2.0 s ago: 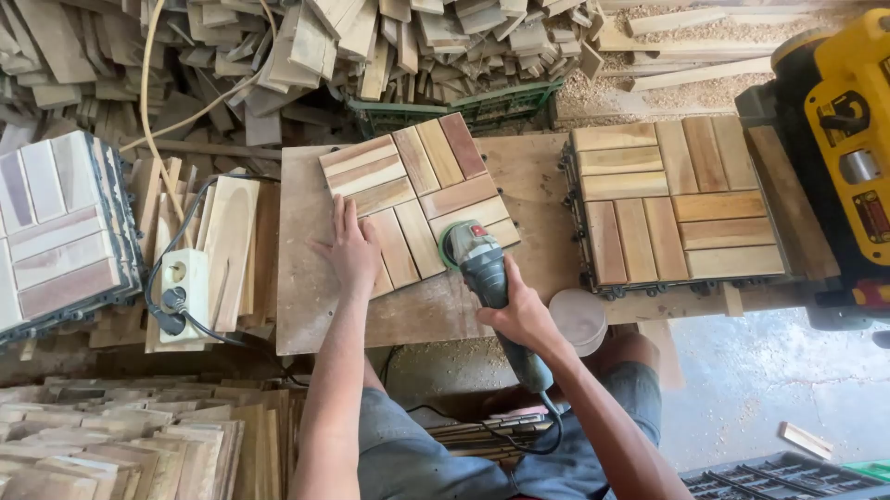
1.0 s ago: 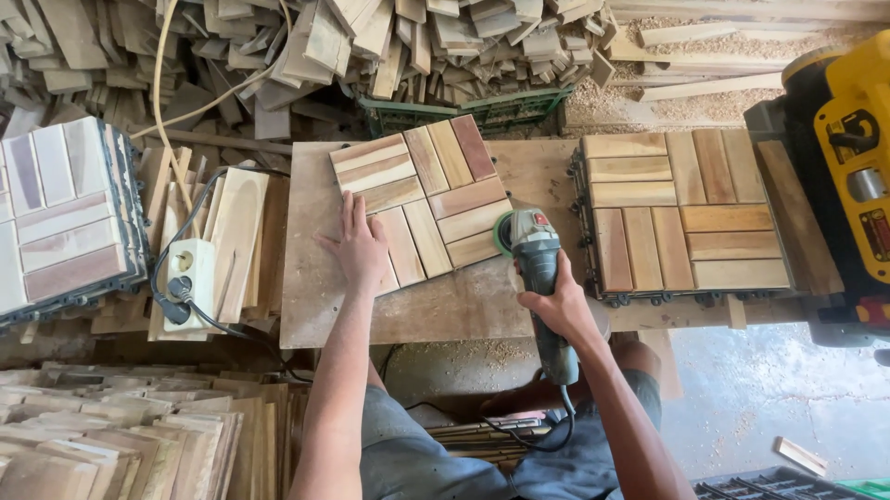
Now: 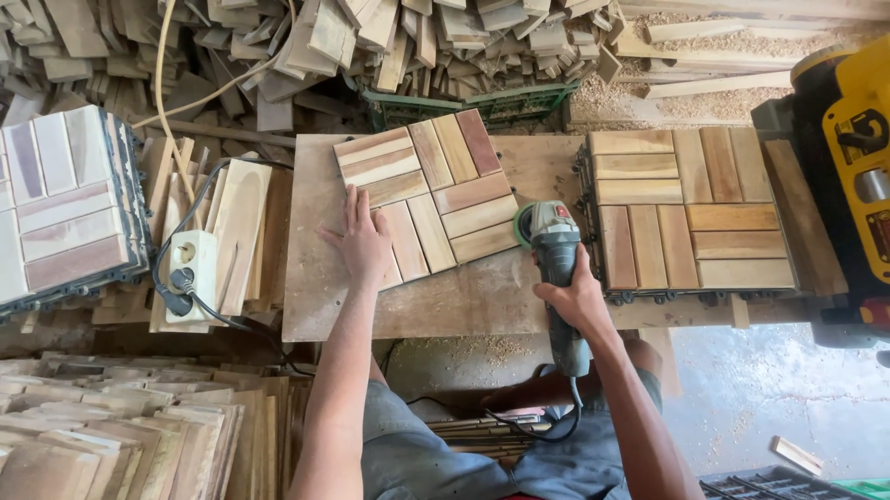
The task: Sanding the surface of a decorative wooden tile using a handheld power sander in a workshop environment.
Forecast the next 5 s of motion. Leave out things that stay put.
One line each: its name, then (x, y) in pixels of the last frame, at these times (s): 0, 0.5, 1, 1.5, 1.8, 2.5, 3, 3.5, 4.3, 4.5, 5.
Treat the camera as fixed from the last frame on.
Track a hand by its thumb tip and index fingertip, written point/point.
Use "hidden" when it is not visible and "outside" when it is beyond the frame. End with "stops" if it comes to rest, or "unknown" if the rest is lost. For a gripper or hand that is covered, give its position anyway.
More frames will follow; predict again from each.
gray-green handheld power sander: (558, 275) (501, 291) (552, 276) (502, 285) (518, 273) (501, 275) (547, 259) (490, 272) (518, 267) (500, 268) (546, 258)
right hand: (534, 289)/(576, 244) (481, 314)/(514, 254) (526, 290)/(568, 243) (482, 308)/(514, 250) (492, 295)/(527, 240) (478, 299)/(511, 240) (523, 273)/(564, 227) (468, 293)/(500, 234) (491, 284)/(530, 230) (479, 286)/(514, 231) (518, 273)/(559, 225)

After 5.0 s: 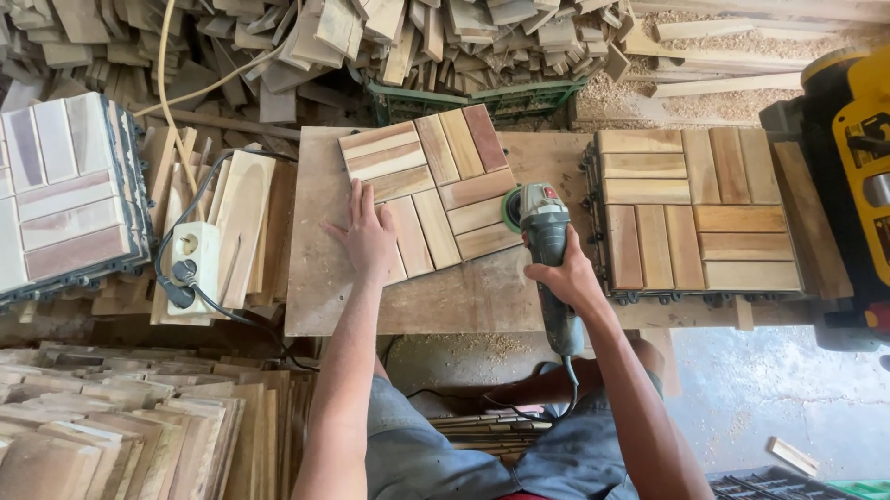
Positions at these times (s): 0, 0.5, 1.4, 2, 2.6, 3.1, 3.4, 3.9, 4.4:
gray-green handheld power sander: (551, 258) (496, 267) (506, 264) (538, 262) (528, 265) (532, 262) (497, 267) (528, 262) (539, 267)
right hand: (522, 273)/(564, 226) (472, 288)/(507, 230) (483, 285)/(519, 230) (507, 281)/(546, 230) (502, 284)/(538, 232) (503, 279)/(545, 230) (474, 287)/(507, 231) (505, 281)/(539, 228) (512, 284)/(554, 232)

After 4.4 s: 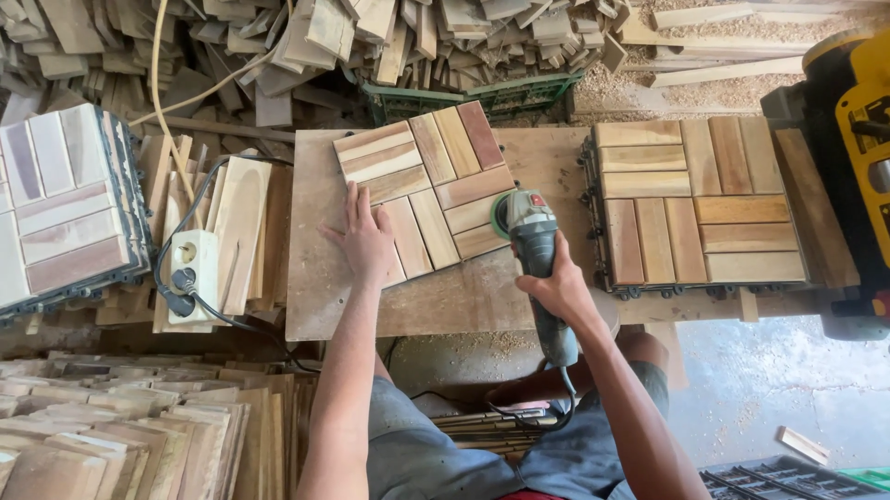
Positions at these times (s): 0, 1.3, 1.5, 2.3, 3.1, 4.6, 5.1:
gray-green handheld power sander: (538, 265) (512, 281) (510, 282) (507, 282) (522, 279) (544, 264) (515, 274)
right hand: (511, 284)/(553, 230) (493, 306)/(526, 247) (490, 308)/(521, 248) (488, 307)/(518, 248) (497, 302)/(531, 244) (517, 285)/(557, 233) (494, 297)/(526, 238)

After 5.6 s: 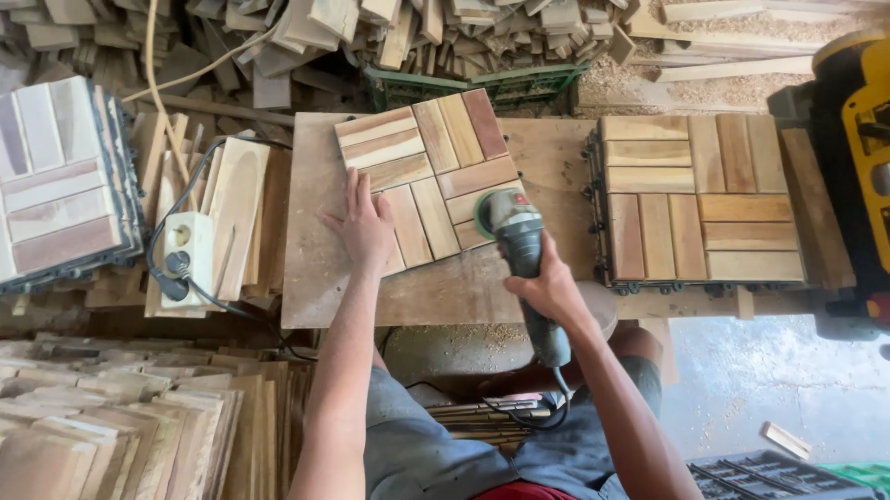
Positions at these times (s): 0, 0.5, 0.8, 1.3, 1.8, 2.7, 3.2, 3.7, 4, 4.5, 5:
gray-green handheld power sander: (524, 264) (536, 255) (533, 260) (523, 264) (524, 260) (552, 240) (491, 234) (542, 219) (491, 221) (531, 209) (488, 216)
right hand: (492, 287)/(530, 230) (508, 278)/(547, 223) (505, 283)/(543, 229) (497, 286)/(530, 229) (495, 282)/(532, 226) (527, 253)/(569, 209) (468, 255)/(501, 196) (514, 233)/(555, 187) (464, 243)/(492, 188) (512, 222)/(548, 166) (468, 230)/(494, 166)

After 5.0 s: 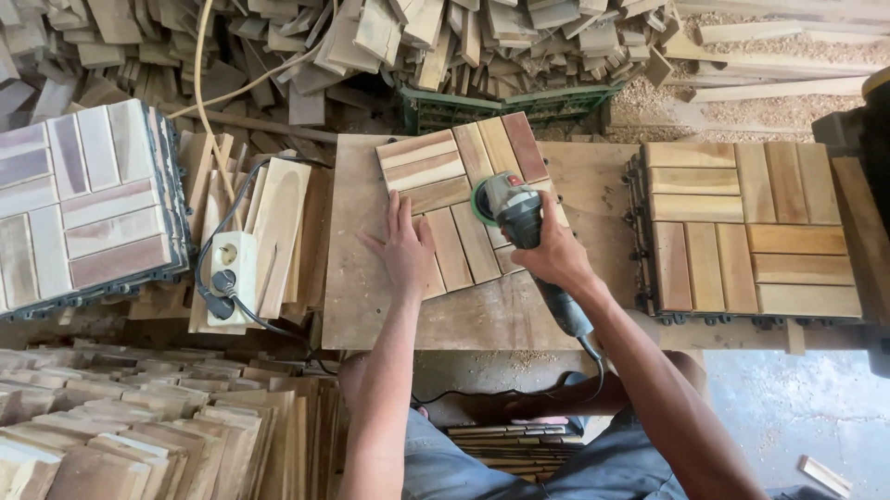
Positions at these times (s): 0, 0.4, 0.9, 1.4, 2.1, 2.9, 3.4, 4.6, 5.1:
gray-green handheld power sander: (530, 243) (541, 236) (575, 229) (523, 242) (562, 234) (522, 246) (559, 238) (512, 245) (554, 237)
right hand: (510, 257)/(536, 193) (525, 248)/(531, 177) (556, 236)/(579, 167) (511, 250)/(518, 182) (547, 242)/(557, 173) (510, 254)/(516, 184) (546, 245)/(560, 176) (502, 253)/(504, 183) (539, 243)/(551, 174)

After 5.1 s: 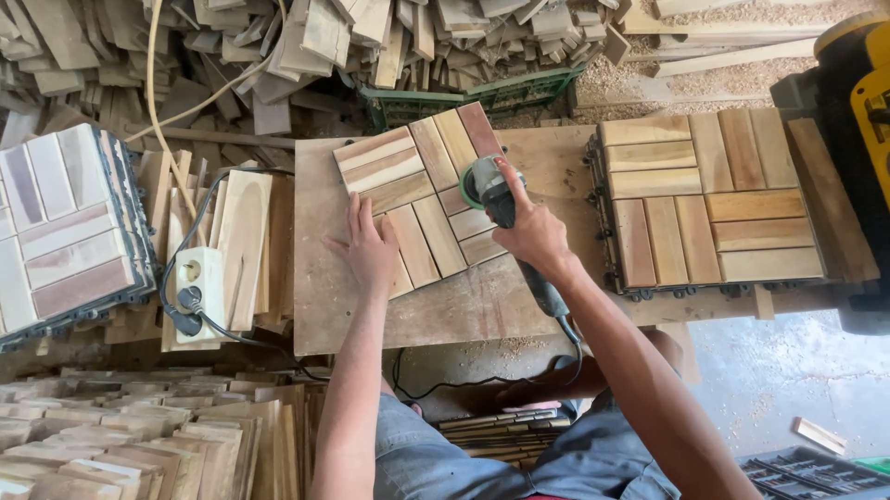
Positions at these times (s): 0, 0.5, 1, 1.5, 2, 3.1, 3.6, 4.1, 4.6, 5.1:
gray-green handheld power sander: (512, 226) (523, 223) (527, 222) (498, 231) (516, 226) (503, 234) (515, 226) (493, 232) (483, 242) (525, 236)
left hand: (386, 219)/(369, 202) (386, 220)/(369, 201) (385, 221)/(369, 202) (385, 220)/(369, 202) (385, 220)/(369, 202) (387, 221)/(370, 203) (437, 345)/(414, 315) (515, 483)/(512, 487) (516, 474)/(513, 481) (520, 486)/(513, 484)
right hand: (498, 234)/(502, 164) (508, 228)/(521, 159) (511, 227)/(525, 157) (485, 241)/(487, 171) (503, 232)/(513, 162) (490, 241)/(494, 171) (502, 233)/(505, 160) (479, 232)/(482, 167) (468, 246)/(467, 177) (511, 234)/(520, 170)

